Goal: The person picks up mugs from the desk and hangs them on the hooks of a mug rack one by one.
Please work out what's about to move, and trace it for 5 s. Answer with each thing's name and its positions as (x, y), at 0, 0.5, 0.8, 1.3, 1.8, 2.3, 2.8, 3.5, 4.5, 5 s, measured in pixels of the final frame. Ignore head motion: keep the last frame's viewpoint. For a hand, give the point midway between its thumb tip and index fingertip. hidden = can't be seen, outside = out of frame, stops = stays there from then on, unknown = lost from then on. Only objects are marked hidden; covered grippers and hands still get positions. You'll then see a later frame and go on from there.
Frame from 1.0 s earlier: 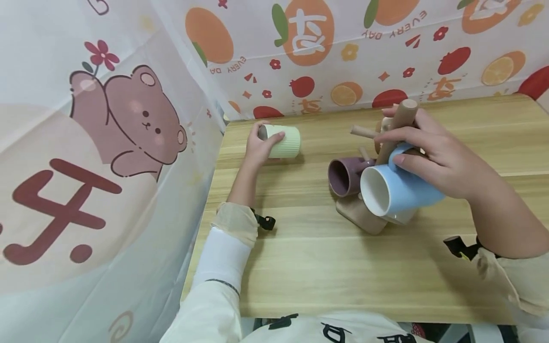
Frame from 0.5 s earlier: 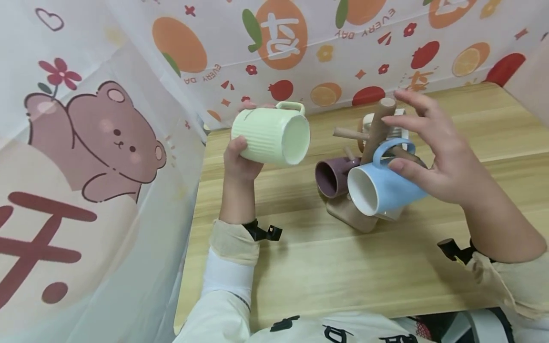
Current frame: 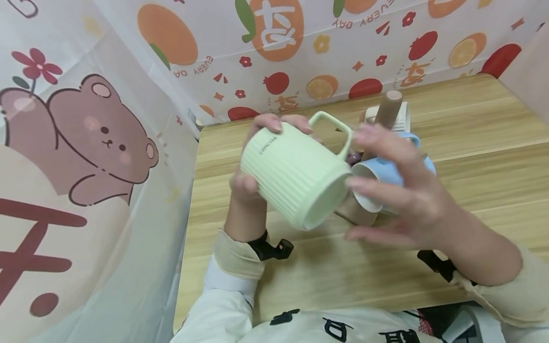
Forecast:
pale green ribbed mug: (297, 174) (327, 181) (318, 170) (313, 161) (319, 159) (322, 160) (325, 158) (330, 159) (332, 155) (333, 153)
left hand: (252, 156) (295, 157) (299, 140) (292, 131) (296, 128) (301, 126) (299, 129) (307, 130) (307, 124) (307, 123)
right hand: (338, 209) (313, 219) (301, 208) (331, 149) (343, 122) (340, 126) (340, 126) (344, 129) stops

